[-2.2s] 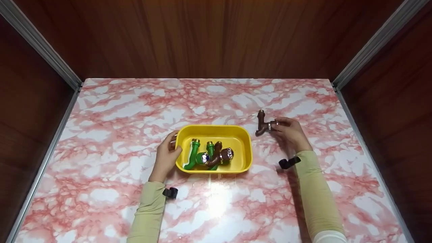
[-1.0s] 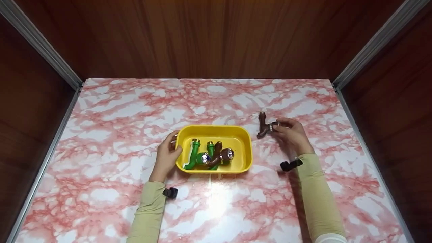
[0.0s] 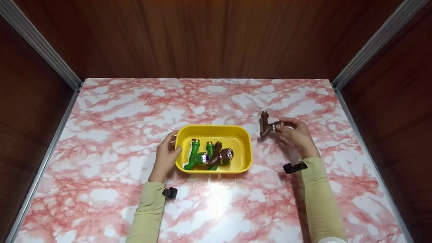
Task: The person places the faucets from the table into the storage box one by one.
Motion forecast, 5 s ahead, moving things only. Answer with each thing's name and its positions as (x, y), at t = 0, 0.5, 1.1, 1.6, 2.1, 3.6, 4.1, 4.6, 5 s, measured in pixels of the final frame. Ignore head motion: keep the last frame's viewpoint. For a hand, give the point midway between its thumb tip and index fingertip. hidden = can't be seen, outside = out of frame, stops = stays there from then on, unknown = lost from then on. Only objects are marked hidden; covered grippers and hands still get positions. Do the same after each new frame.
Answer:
brown faucet: (267, 126) (268, 126) (267, 127) (266, 127) (265, 128) (260, 131) (257, 133) (254, 134) (250, 135)
right hand: (281, 121) (281, 121) (282, 122) (281, 122) (279, 122) (275, 126) (272, 127) (268, 129) (266, 130)

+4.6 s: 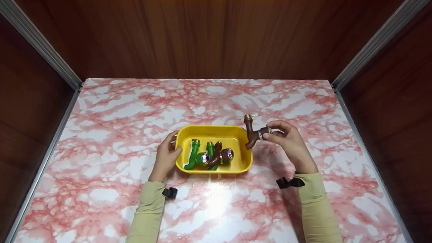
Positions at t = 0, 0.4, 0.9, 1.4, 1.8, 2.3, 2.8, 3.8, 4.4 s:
brown faucet: (254, 134) (251, 136) (247, 137) (241, 139) (238, 139) (235, 139) (231, 140) (222, 142) (219, 144)
right hand: (269, 129) (266, 130) (262, 131) (256, 132) (253, 132) (249, 133) (245, 134) (236, 135) (232, 137)

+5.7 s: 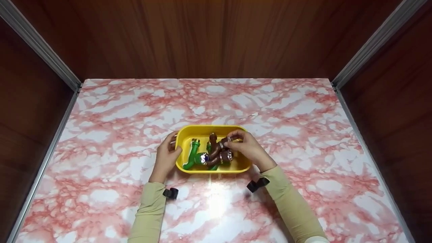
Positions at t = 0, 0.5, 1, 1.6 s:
right hand: (229, 139) (230, 139) (232, 135) (238, 134)

